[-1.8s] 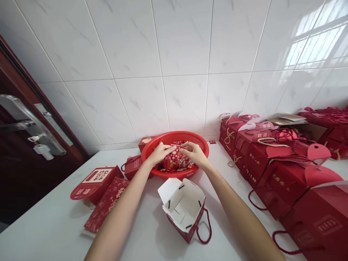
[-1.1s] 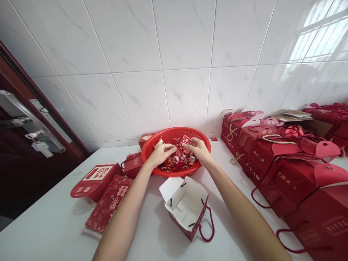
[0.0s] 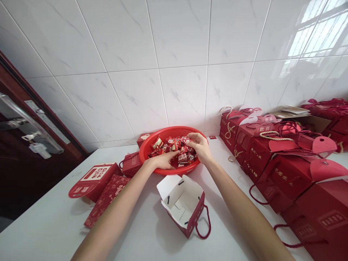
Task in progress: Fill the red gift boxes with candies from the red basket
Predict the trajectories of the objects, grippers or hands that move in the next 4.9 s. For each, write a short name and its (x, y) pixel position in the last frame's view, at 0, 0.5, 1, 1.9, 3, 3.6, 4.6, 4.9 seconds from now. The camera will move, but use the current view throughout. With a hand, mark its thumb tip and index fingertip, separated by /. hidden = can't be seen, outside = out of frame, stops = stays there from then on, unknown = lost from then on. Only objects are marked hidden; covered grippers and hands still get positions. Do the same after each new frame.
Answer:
round red plastic basket: (173, 151) (173, 151) (173, 151) (173, 151) hidden (171, 154) (178, 139) (179, 141)
handful of red wrapped candies: (186, 141) (196, 135) (196, 135) (195, 136) (193, 138) (180, 165) (190, 143) (192, 137)
left hand: (175, 170)/(181, 154) (179, 171)/(181, 167) (181, 148)/(183, 151) (164, 171)/(170, 160) unknown
right hand: (186, 142)/(189, 136) (195, 137)/(199, 135) (196, 135)/(199, 134) (193, 137)/(195, 135) (192, 140)/(194, 138) (184, 167)/(181, 166) (185, 144)/(186, 145) (188, 135)/(191, 137)

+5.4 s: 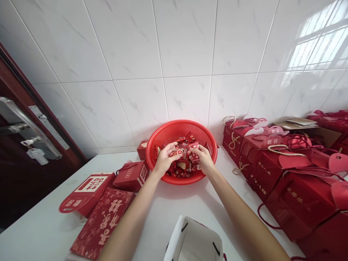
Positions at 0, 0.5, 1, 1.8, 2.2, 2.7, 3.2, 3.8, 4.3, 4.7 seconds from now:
handful of red wrapped candies: (193, 149) (197, 149) (198, 151) (196, 149) (196, 150) (197, 149) (196, 151) (201, 154) (199, 152) (195, 152)
left hand: (181, 155)/(178, 143) (174, 151)/(175, 145) (179, 169)/(185, 171) (182, 171)/(188, 161) (184, 159)/(186, 157) (183, 150)/(182, 150) (182, 150)/(183, 151) (188, 176)/(185, 176) (187, 158)/(183, 165) (185, 150)/(186, 155)
right hand: (189, 148)/(192, 149) (190, 150)/(194, 150) (193, 152)/(196, 150) (191, 148)/(195, 151) (193, 147)/(195, 149) (192, 148)/(195, 149) (190, 151)/(195, 149) (202, 144)/(203, 147) (202, 145)/(199, 146) (186, 153)/(193, 151)

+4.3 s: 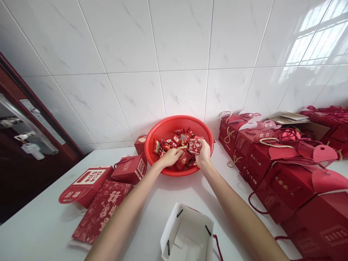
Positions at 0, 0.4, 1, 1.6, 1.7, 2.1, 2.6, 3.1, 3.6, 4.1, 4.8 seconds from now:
left hand: (183, 152)/(179, 159) (181, 144)/(182, 149) (170, 145)/(173, 138) (179, 159)/(178, 161) (179, 149)/(177, 154) (171, 150)/(175, 148) (171, 167)/(177, 162) (179, 155)/(169, 160) (171, 142)/(171, 147) (180, 170)/(185, 168) (185, 159)/(180, 164)
right hand: (197, 139)/(195, 140) (182, 147)/(188, 145) (193, 139)/(193, 141) (193, 140)/(194, 142) (194, 140)/(194, 141) (193, 143)/(193, 143) (195, 143)/(195, 143) (193, 143)/(194, 143) (191, 143)/(191, 144) (194, 143)/(193, 144) (194, 141)/(194, 143)

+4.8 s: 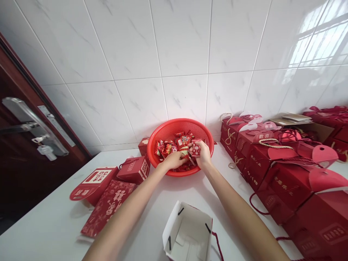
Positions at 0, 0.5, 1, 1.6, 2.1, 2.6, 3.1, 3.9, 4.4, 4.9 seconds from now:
round red plastic basket: (181, 147) (181, 147) (179, 152) (181, 156) (184, 158) stops
handful of red wrapped candies: (195, 149) (192, 148) (199, 143) (202, 143) (200, 142) (198, 143) (201, 140) (204, 139) (215, 134) (221, 136)
dark red candy packet with round white emblem: hidden hidden hidden hidden hidden hidden hidden (190, 150) (201, 148) (187, 139)
left hand: (186, 160)/(181, 164) (188, 146)/(190, 151) (187, 164)/(196, 157) (193, 158)/(195, 161) (185, 141)/(185, 145) (177, 154)/(179, 150) (178, 153)/(179, 149) (190, 147)/(186, 139) (198, 145)/(194, 138) (183, 137)/(178, 128)
right hand: (195, 142)/(195, 143) (186, 144)/(192, 146) (195, 138)/(198, 138) (197, 137)/(201, 136) (193, 136)/(195, 136) (194, 136)/(197, 136) (195, 134)/(199, 134) (199, 134)/(201, 132) (209, 129)/(211, 126) (213, 134)/(210, 131)

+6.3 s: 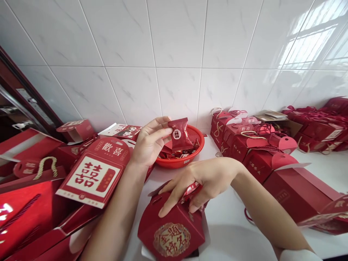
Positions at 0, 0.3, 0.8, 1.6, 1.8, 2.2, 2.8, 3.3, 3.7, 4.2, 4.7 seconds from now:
small red gift box with white lining and red cord handles: (177, 253) (177, 253) (177, 253) (177, 253) (177, 253) (177, 253) (177, 253) (191, 190) (190, 188) (189, 189) (191, 186)
handful of red wrapped candies: (190, 190) (189, 189) (198, 141) (158, 97) (179, 100) (185, 204) (175, 238) (186, 192) (185, 183) hidden hidden
dark red candy packet with round white emblem: (179, 134) (176, 133) (150, 124) (163, 185) (158, 159) (160, 156) (175, 199) hidden hidden hidden hidden
red gift box with round gold emblem and gold rope handles: (171, 226) (163, 229) (175, 199) (152, 116) (172, 129) stops
left hand: (174, 130)/(170, 120) (170, 129)/(167, 119) (142, 116)/(137, 107) (160, 169)/(163, 159) (154, 150)/(156, 140) (157, 148)/(159, 138) (175, 189)/(183, 185) (185, 182)/(192, 177) (183, 176)/(186, 169) (196, 181)/(195, 159) (191, 180)/(190, 172)
right hand: (193, 216)/(164, 225) (184, 222)/(162, 214) (187, 161)/(178, 150) (153, 100)/(154, 98) (165, 98)/(169, 101) (176, 221)/(176, 219) (182, 217)/(189, 200) (197, 164)/(199, 169) (196, 174)/(203, 168) (194, 187)/(193, 180) (197, 179)/(198, 178)

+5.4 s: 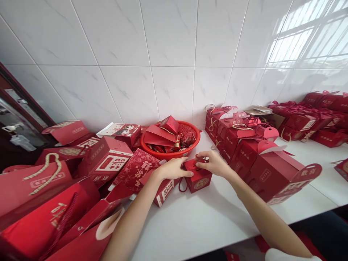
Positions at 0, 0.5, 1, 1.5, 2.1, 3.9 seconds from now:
small red gift box with white lining and red cord handles: (197, 175) (203, 171) (198, 169) (254, 143) (304, 138) hidden
left hand: (194, 174)/(189, 158) (191, 170)/(194, 159) (203, 151)/(203, 139) (203, 153)/(204, 143) (195, 182)/(197, 175) unknown
right hand: (196, 163)/(195, 163) (202, 162)/(199, 156) (195, 165)/(199, 160) (280, 98)/(268, 119) (330, 100)/(324, 113) (162, 201)/(162, 169)

